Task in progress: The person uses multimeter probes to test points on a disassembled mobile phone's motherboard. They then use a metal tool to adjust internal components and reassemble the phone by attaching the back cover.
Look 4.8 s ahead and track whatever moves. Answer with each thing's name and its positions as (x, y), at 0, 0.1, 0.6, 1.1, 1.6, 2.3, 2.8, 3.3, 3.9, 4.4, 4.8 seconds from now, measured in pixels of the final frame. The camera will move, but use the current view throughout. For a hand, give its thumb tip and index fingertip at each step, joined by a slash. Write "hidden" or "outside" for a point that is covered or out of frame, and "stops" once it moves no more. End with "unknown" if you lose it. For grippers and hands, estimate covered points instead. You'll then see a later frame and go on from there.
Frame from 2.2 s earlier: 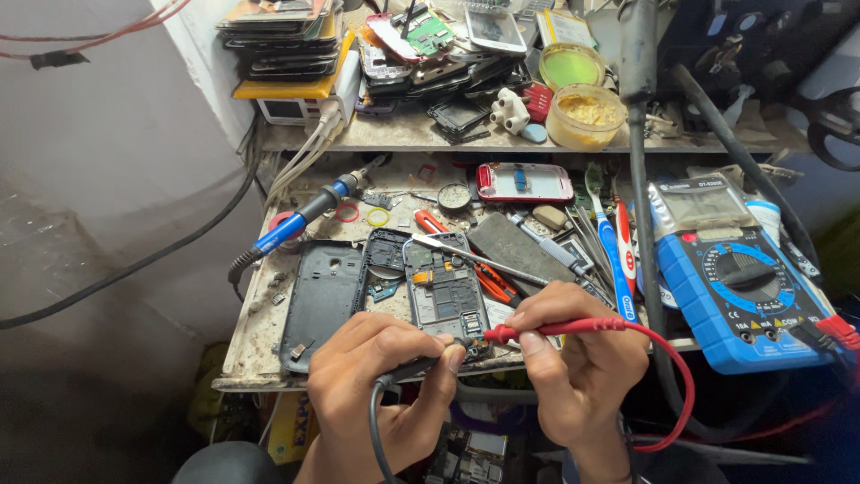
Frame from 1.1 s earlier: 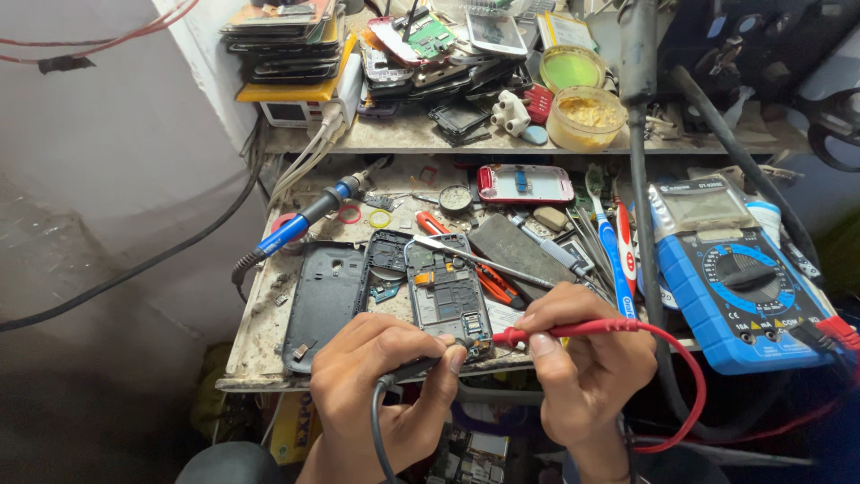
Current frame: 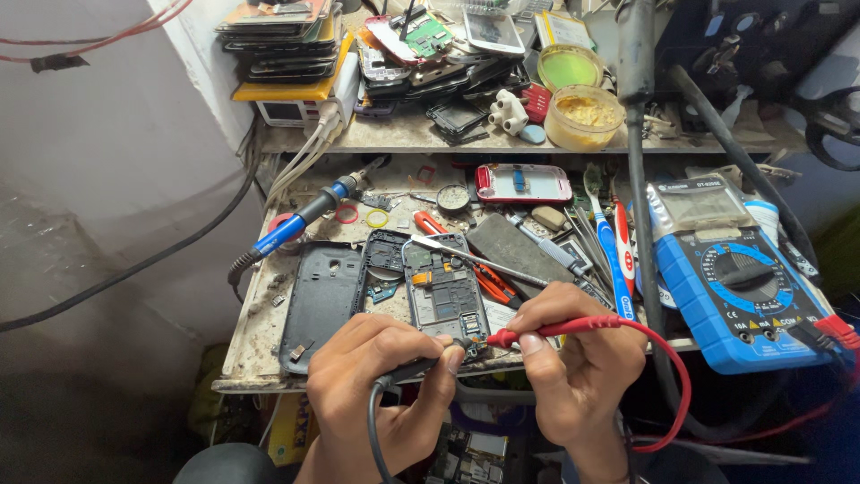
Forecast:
red multimeter probe: (551, 329) (552, 330) (548, 325) (548, 329) (559, 324) (592, 385) outside outside hidden hidden hidden
black multimeter probe: (422, 364) (422, 365) (422, 365) (423, 366) (422, 364) (455, 460) outside hidden hidden hidden hidden
left hand: (455, 347)/(431, 350) (454, 348)/(431, 350) (456, 349)/(432, 351) (457, 348)/(434, 353) (457, 346)/(434, 346) (500, 434)/(492, 432) outside outside outside (390, 420)/(364, 407) (289, 470)/(288, 468)
right hand: (532, 336)/(520, 324) (532, 336)/(521, 322) (527, 331)/(519, 317) (526, 334)/(516, 322) (538, 330)/(530, 311) (569, 375)/(570, 358) outside/(571, 468) outside (661, 386)/(673, 372) outside (427, 369)/(481, 316)

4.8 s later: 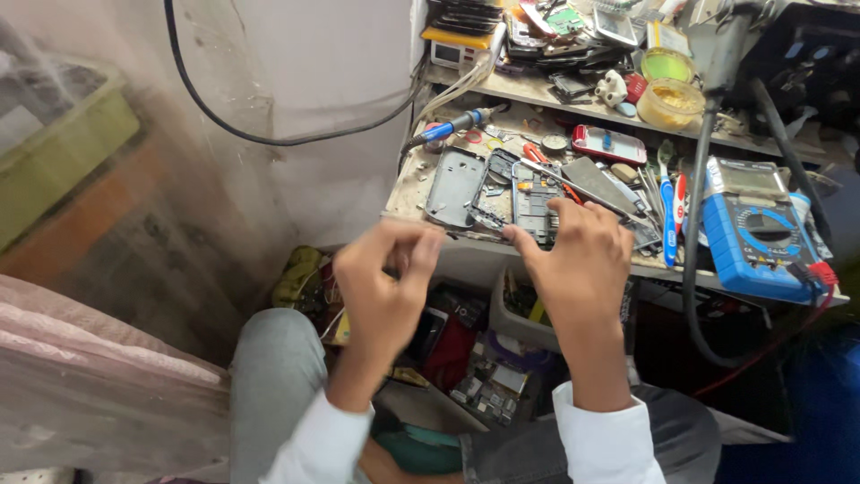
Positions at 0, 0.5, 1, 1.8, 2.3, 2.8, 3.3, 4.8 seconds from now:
opened phone with exposed motherboard: (536, 202) (538, 178) (581, 151) (404, 308) (404, 308) (404, 310) (414, 312) (527, 334)
tiny phone component with flex tab: hidden hidden hidden hidden hidden hidden (466, 210) (631, 338)
left hand: (434, 236)/(430, 239) (459, 337)/(456, 340) (462, 337)/(458, 340) (362, 291)/(435, 293) (365, 292)/(418, 279) (365, 293)/(417, 273) (366, 291)/(433, 271) (479, 312)/(553, 270)
right hand: (510, 229)/(555, 201) (531, 196)/(557, 159) (591, 160)/(601, 139) (457, 246)/(458, 225) (441, 205)/(428, 182) (438, 207)/(432, 195) (471, 217)/(470, 200) (627, 335)/(644, 344)

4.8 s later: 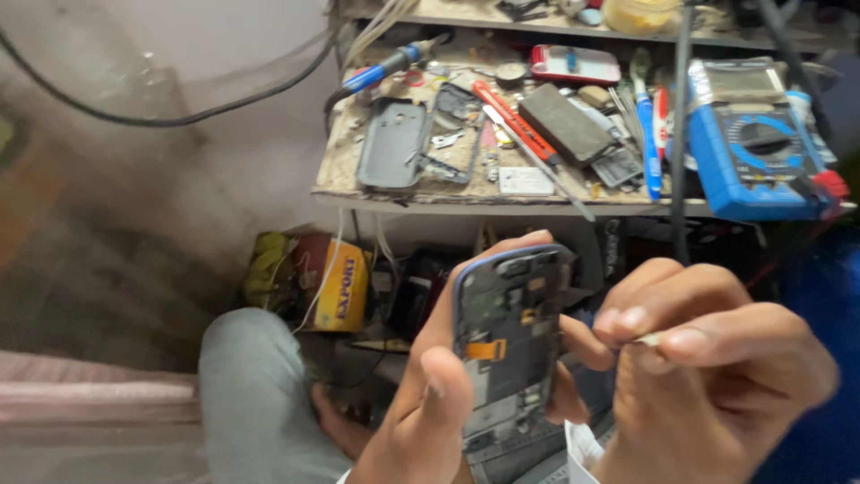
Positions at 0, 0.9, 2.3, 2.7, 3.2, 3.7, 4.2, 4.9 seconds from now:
opened phone with exposed motherboard: (508, 350) (494, 330) (506, 289) (500, 286) (493, 286) stops
tiny phone component with flex tab: (646, 340) (572, 273) (557, 238) (577, 236) (562, 254) (547, 247) (521, 258) (518, 257)
left hand: (418, 374)/(536, 252) (416, 284)/(520, 258) (432, 249)/(534, 249) (429, 249)/(532, 248) (421, 243)/(525, 249) (416, 240)/(521, 251) (431, 249)/(515, 249) (445, 257)/(503, 229)
right hand: (641, 340)/(665, 348) (580, 278)/(594, 259) (567, 243)/(569, 222) (584, 236)/(578, 224) (570, 262)/(572, 239) (555, 259)/(556, 233) (529, 271)/(531, 245) (530, 268)/(528, 242)

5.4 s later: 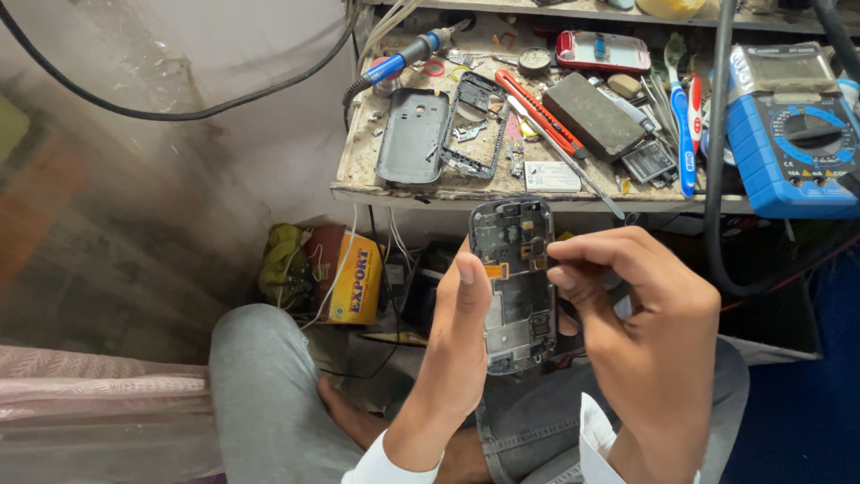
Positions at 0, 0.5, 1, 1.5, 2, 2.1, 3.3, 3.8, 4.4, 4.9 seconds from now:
opened phone with exposed motherboard: (513, 286) (513, 287) (519, 291) (514, 287) (510, 286) (514, 289) (469, 283) (469, 285) (434, 283) (416, 281)
tiny phone component with flex tab: (543, 262) (535, 261) (544, 257) (537, 265) (579, 254) (578, 254) (549, 334) (553, 330) (529, 321) (531, 311)
left hand: (459, 256)/(534, 242) (457, 256)/(518, 238) (470, 256)/(550, 257) (458, 253)/(529, 247) (442, 250)/(543, 257) (443, 251)/(549, 258) (443, 341)/(501, 246) (470, 356)/(495, 246) (424, 351)/(471, 242) (446, 360)/(460, 234)
right hand: (554, 269)/(561, 245) (548, 274)/(551, 242) (553, 268)/(559, 247) (547, 271)/(557, 253) (590, 266)/(599, 245) (589, 263)/(596, 240) (556, 349)/(565, 330) (550, 344)/(572, 317) (536, 334)/(555, 305) (534, 321)/(557, 290)

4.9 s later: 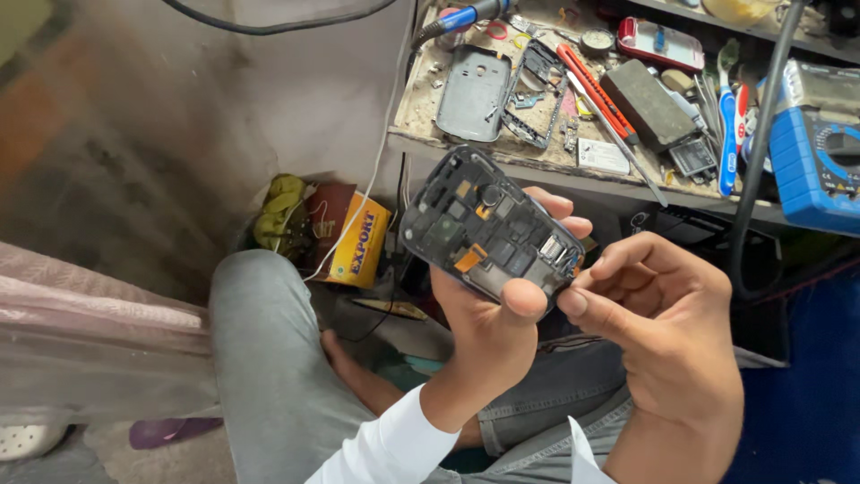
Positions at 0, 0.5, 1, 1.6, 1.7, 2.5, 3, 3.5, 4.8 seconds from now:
opened phone with exposed motherboard: (492, 231) (507, 226) (513, 219) (564, 247) (605, 268) (634, 275) (625, 279) (630, 291) (615, 299)
tiny phone component with flex tab: (570, 286) (571, 285) (565, 288) (650, 288) (668, 285) (646, 242) (652, 241) (764, 318) (709, 264)
left hand: (534, 302)/(529, 197) (554, 293)/(539, 197) (539, 288)/(540, 200) (542, 285)/(582, 203) (552, 288)/(615, 220) (608, 324)/(634, 241) (616, 345)/(638, 239) (652, 369)/(631, 237) (531, 243)/(648, 246)
right hand: (573, 296)/(598, 269) (572, 300)/(600, 273) (572, 302)/(577, 279) (652, 301)/(660, 275) (670, 295)/(675, 270) (655, 263)/(669, 242) (655, 261)/(671, 232) (763, 337)/(784, 332) (731, 266)/(736, 248)

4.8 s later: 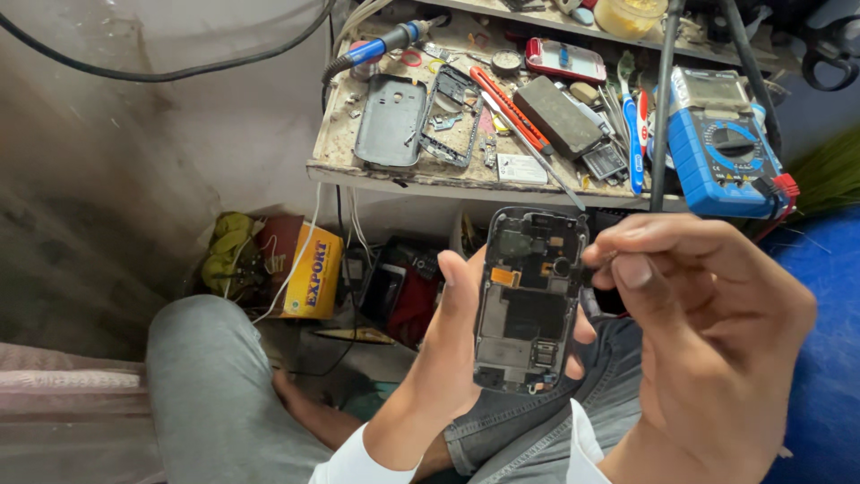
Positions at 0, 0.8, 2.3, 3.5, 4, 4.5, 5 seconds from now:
opened phone with exposed motherboard: (529, 300) (517, 285) (507, 289) (481, 264) (508, 274) stops
tiny phone component with flex tab: (607, 258) (519, 211) (517, 251) hidden hidden hidden hidden
long metal prying spatula: (532, 151) (532, 151) (532, 151) hidden (659, 238) (643, 258) (645, 268)
left hand: (441, 256)/(561, 246) (454, 238)/(549, 246) (481, 270)/(532, 238) (414, 219)/(505, 234) (448, 240)/(527, 233) (455, 248)/(516, 209) (494, 272)/(523, 240)
right hand: (625, 258)/(628, 241) (532, 222)/(528, 205) (532, 263)/(528, 235) (628, 130)/(617, 117) (610, 218)/(646, 225) (563, 229)/(591, 240) (558, 233)/(589, 248)

